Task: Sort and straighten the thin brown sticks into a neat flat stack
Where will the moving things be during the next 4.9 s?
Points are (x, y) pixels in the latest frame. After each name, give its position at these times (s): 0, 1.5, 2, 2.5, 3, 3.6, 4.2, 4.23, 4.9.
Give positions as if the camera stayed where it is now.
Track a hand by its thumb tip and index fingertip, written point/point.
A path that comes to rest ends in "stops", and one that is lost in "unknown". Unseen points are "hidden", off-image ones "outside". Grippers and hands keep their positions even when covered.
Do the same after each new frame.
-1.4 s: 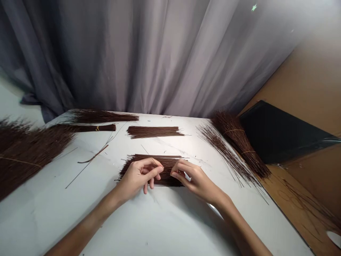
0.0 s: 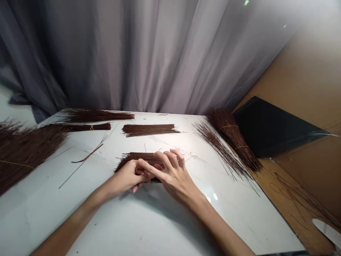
thin brown sticks twisted together: hidden (150, 182) (154, 179) (163, 173) (230, 150) hidden hidden hidden hidden
left hand: (157, 173)/(153, 177) (152, 156)/(150, 162) (149, 154)/(151, 158) (151, 156)/(152, 158) (148, 162)/(151, 163) (149, 159)/(152, 161) (146, 159)/(147, 161) (145, 159)/(147, 162) (139, 153)/(142, 152)
right hand: (161, 167)/(146, 160) (159, 167)/(162, 170) (153, 173)/(152, 165) (162, 166)/(159, 166) (231, 147)/(229, 149) (221, 149)/(228, 148) (174, 161)/(170, 155) (169, 164)/(165, 158) (172, 136)/(171, 136)

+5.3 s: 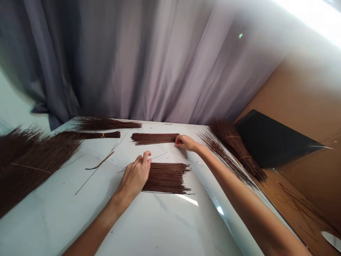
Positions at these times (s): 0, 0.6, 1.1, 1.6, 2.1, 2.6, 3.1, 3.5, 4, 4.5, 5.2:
single thin brown stick: (148, 160) (148, 164) (149, 163) (148, 165) (149, 163) (153, 161) stops
single thin brown stick: hidden (158, 144) (155, 145) (155, 150) (166, 140) (166, 163) (160, 164) stops
left hand: (149, 160)/(150, 156) (150, 163)/(152, 161) (150, 163)/(152, 162) (149, 162)/(151, 161) (151, 162)/(152, 167) (157, 160)/(156, 165) (158, 161)/(155, 168) (158, 160)/(156, 168) stops
right hand: (176, 146)/(176, 144) (174, 144)/(174, 146) (162, 149)/(160, 143) (161, 150)/(161, 150) (173, 143)/(170, 145) (169, 165)/(165, 166) (166, 170)/(162, 171) stops

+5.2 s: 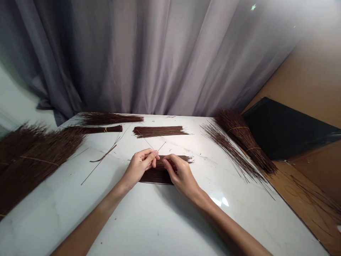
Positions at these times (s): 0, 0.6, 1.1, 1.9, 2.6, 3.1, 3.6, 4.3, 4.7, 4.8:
single thin brown stick: (156, 153) (156, 153) (155, 151) (161, 157) (161, 159) (162, 165) (163, 163) (161, 165) hidden hidden
single thin brown stick: (161, 156) (161, 157) (160, 155) (164, 160) (162, 160) (163, 165) (162, 162) (159, 163) hidden hidden
left hand: (160, 150)/(160, 160) (159, 151)/(159, 160) (157, 149)/(157, 159) (163, 157)/(161, 168) (164, 158)/(165, 165) (167, 164)/(166, 173) (166, 159)/(166, 170) (166, 163)/(163, 169) (169, 170)/(165, 175) (168, 167)/(164, 173)
right hand: (165, 160)/(163, 165) (165, 160)/(162, 164) (165, 157)/(166, 164) (171, 166)/(172, 171) (171, 165)/(171, 169) (172, 167)/(173, 171) (175, 167)/(175, 171) (178, 161)/(177, 162) (173, 160)/(164, 156) (177, 158)/(170, 156)

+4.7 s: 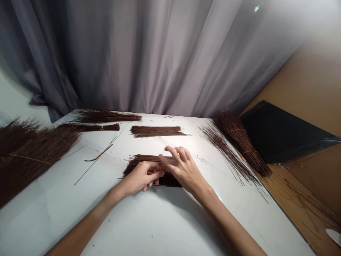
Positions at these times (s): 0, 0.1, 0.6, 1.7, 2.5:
left hand: (165, 171)/(161, 176) (164, 169)/(160, 174) (163, 163)/(160, 169) (158, 154)/(158, 160) (159, 165)/(160, 165)
right hand: (170, 162)/(161, 157) (174, 160)/(167, 158) (179, 157)/(173, 156) (157, 168)/(159, 164) (207, 144)/(208, 146)

